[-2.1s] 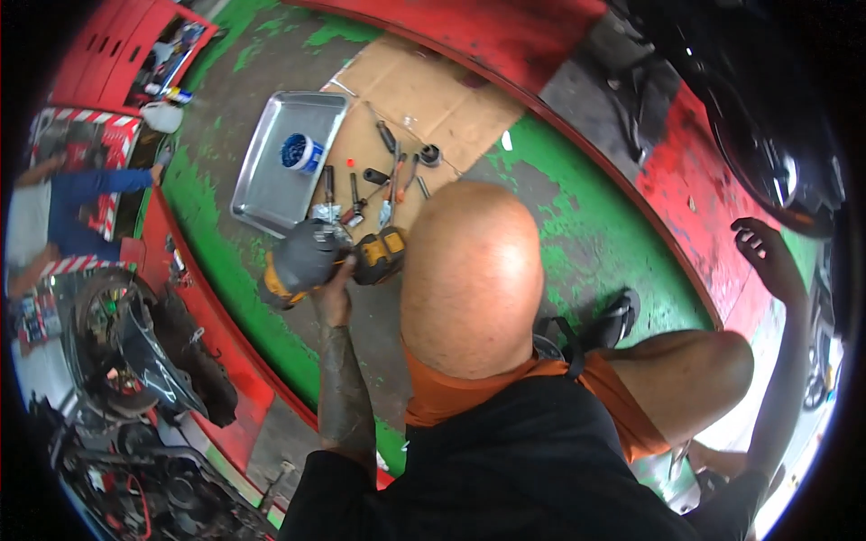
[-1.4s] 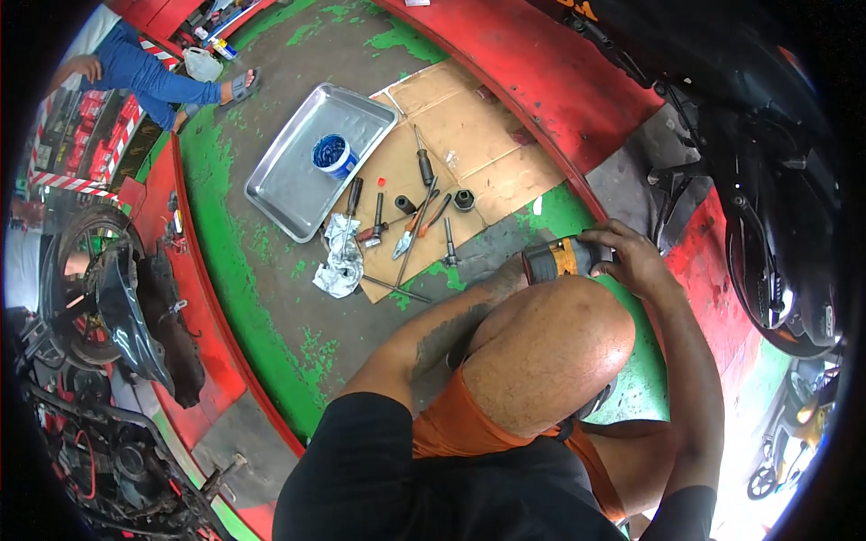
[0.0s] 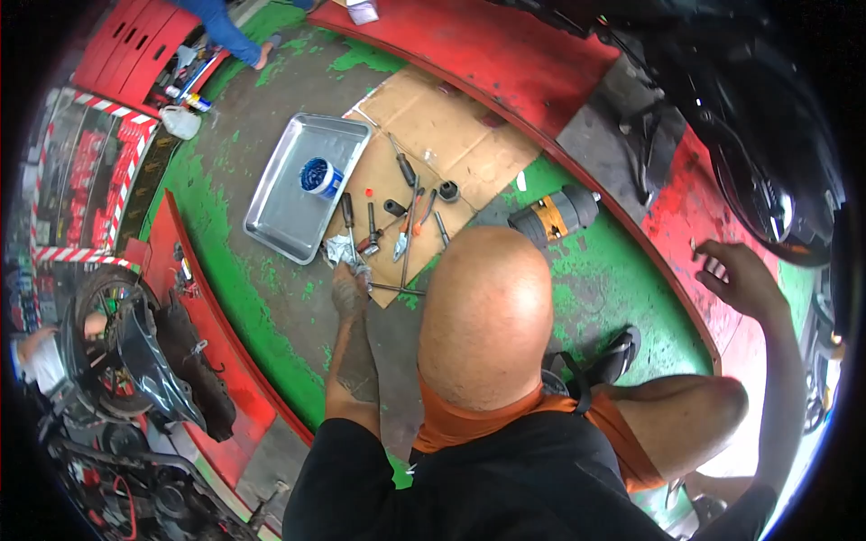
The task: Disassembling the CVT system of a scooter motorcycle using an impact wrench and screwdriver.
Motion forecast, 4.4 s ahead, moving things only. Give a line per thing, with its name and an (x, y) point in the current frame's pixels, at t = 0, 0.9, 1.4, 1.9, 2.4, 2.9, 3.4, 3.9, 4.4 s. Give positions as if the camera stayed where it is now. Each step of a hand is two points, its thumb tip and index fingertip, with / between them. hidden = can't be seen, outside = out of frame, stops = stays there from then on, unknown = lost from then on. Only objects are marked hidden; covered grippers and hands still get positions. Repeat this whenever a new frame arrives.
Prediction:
yellow and grey cordless impact wrench: (555, 216) (555, 216) (555, 216) (555, 219) (562, 215) hidden hidden (724, 247) (692, 221)
metal socket extension bit: (441, 227) (507, 92) (639, 186) (610, 186) (619, 182) hidden hidden (827, 227) (737, 133)
left hand: (362, 273)/(352, 266) (491, 138)/(469, 140) (460, 210)/(454, 207) (496, 195)/(488, 187) (518, 172)/(504, 156) (626, 61)/(612, 5) unknown
right hand: (703, 277)/(701, 261) (643, 159)/(620, 143) (653, 164)/(639, 168) (627, 173)/(615, 177) (626, 156)/(622, 182) unknown

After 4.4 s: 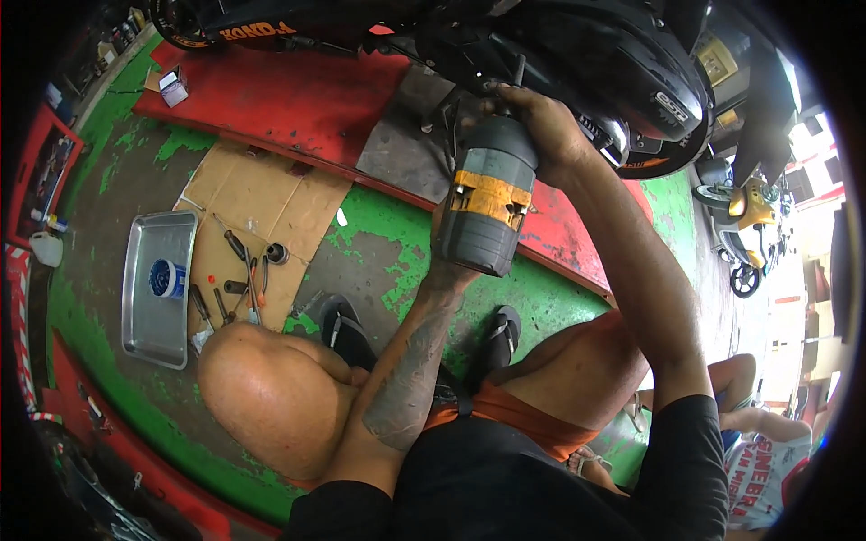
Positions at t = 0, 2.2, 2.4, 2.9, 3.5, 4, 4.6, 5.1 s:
yellow and grey cordless impact wrench: (489, 196) (432, 149) (422, 156) (369, 164) (407, 145) (405, 154) (424, 143) (395, 146)
metal socket extension bit: (514, 88) (457, 68) (451, 63) (395, 81) (418, 64) (420, 71) stops
left hand: (450, 195)/(486, 190) (436, 175)/(424, 159) (432, 177)/(423, 157) (405, 174)/(397, 156) (429, 169)/(415, 156) (433, 171)/(425, 159) (443, 165)/(435, 154) (423, 178)/(408, 160)
right hand: (503, 86)/(487, 99) (495, 55)/(483, 53) (503, 42)/(497, 39) (518, 43)/(523, 49) (426, 69)/(406, 73) (421, 68)/(406, 77) (434, 73)/(413, 72) (438, 64)/(425, 54)

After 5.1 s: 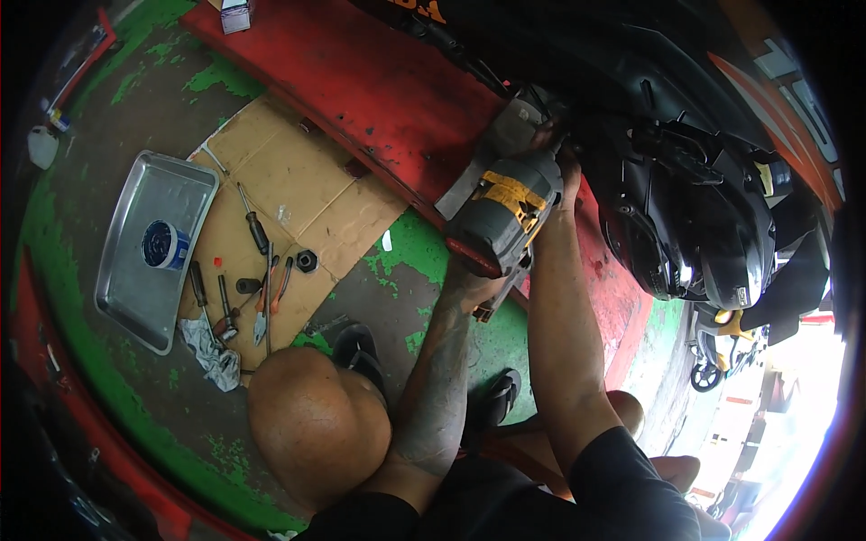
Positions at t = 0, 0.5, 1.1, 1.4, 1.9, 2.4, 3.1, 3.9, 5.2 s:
yellow and grey cordless impact wrench: (503, 214) (459, 225) (513, 235) (515, 240) (543, 239) (524, 258) (489, 249) (444, 214) (421, 213)
metal socket extension bit: (558, 142) (530, 170) hidden hidden hidden hidden hidden hidden hidden
left hand: (517, 257)/(510, 233) (479, 256)/(474, 232) (525, 269)/(520, 247) (538, 272)/(532, 249) (539, 280)/(542, 254) (536, 292)/(527, 276) (505, 261)/(515, 273) (496, 232)/(502, 216) (455, 256)/(458, 247)
right hand: (565, 136)/(558, 119) (562, 163)/(558, 152) (574, 170)/(556, 164) (578, 174)/(561, 167) (585, 176)/(570, 169) (562, 185)/(546, 177) (557, 178)/(544, 182) (527, 150)/(520, 134) (490, 152)/(496, 146)

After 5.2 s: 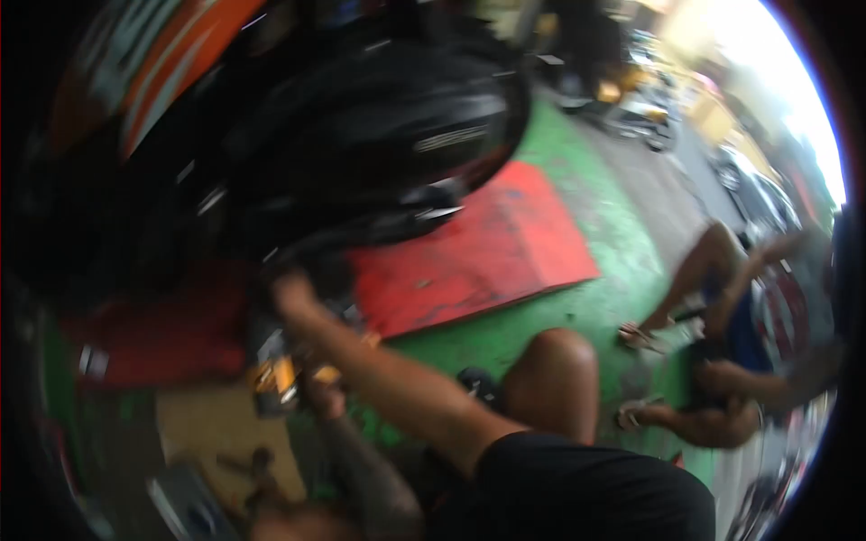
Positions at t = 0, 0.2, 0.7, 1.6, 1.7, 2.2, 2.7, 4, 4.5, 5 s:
yellow and grey cordless impact wrench: (281, 368) (311, 351) (315, 342) (333, 323) (326, 330) (276, 384) (292, 375) (288, 373) (284, 374) (291, 368)
metal socket extension bit: hidden hidden hidden (311, 253) (307, 251) (267, 306) (288, 296) (264, 301) (259, 304) (269, 297)
left hand: (327, 368)/(328, 357) (337, 343)/(350, 348) (346, 343)/(339, 331) (363, 342)/(343, 327) (355, 348)/(338, 332) (304, 380)/(293, 363) (318, 375)/(307, 359) (309, 368)/(298, 351) (304, 370)/(293, 352) (314, 365)/(305, 353)
right hand: (281, 282)/(284, 270) (303, 257)/(300, 251) (320, 253)/(314, 247) (314, 224)/(296, 225) (317, 223)/(303, 222) (304, 236)/(298, 232) (309, 236)/(307, 239) (312, 236)/(303, 239) (312, 240)/(308, 246) (318, 221)/(314, 235)

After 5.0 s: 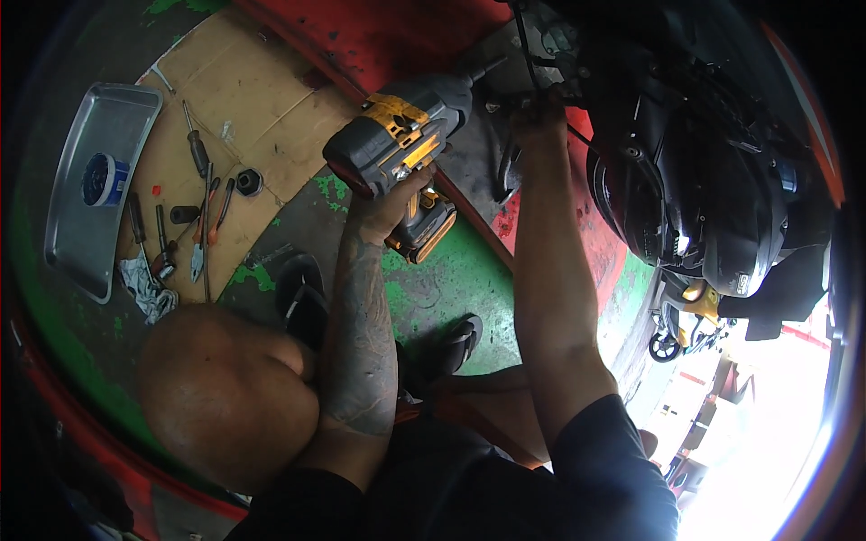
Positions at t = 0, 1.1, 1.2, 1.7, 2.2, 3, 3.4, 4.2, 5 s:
yellow and grey cordless impact wrench: (396, 138) (407, 141) (405, 140) (408, 145) (523, 221) (533, 235) (507, 224) (547, 227) (501, 227)
metal socket extension bit: (487, 69) (492, 71) (491, 71) (507, 89) (541, 121) (582, 167) (580, 161) hidden (571, 160)
left hand: (428, 168)/(429, 146) (436, 175)/(431, 153) (434, 174)/(428, 151) (443, 178)/(442, 151) (515, 248)/(522, 214) (547, 277)/(541, 243) (535, 245)/(543, 246) (548, 262)/(543, 239) (516, 264)/(512, 238)
right hand: (563, 87)/(550, 88) (556, 81)/(551, 82) (556, 82)/(551, 81) (547, 117)/(534, 130) (591, 157)/(565, 147) (598, 163)/(575, 160) (588, 164)/(576, 166) (597, 167)/(578, 154) (605, 142)/(600, 131)

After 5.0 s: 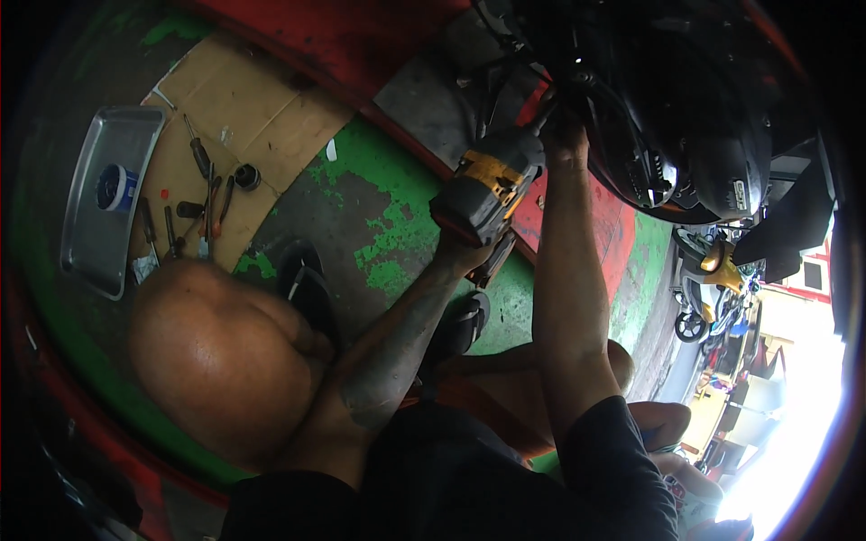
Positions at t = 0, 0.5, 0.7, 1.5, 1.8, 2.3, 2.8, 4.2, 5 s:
yellow and grey cordless impact wrench: (487, 189) (399, 123) (421, 98) (482, 37) (527, 59) (510, 45) (450, 83) (428, 227) (424, 232)
metal socket extension bit: (544, 115) (483, 22) outside hidden hidden hidden outside (485, 161) (495, 178)
left hand: (507, 223)/(500, 199) (444, 144)/(446, 121) (468, 122)/(467, 96) (520, 76)/(512, 61) (516, 100)/(513, 69) (529, 87)/(524, 61) (472, 136)/(466, 110) (363, 197)/(364, 182) (403, 30)/(398, 34)
right hand: (577, 95)/(569, 85) (550, 127)/(540, 118) (541, 102)/(527, 87) (570, 14)/(555, 9) (587, 19)/(559, 8) (570, 22)/(551, 15) (564, 1)/(553, 1) (496, 149)/(480, 161) (499, 165)/(484, 180)

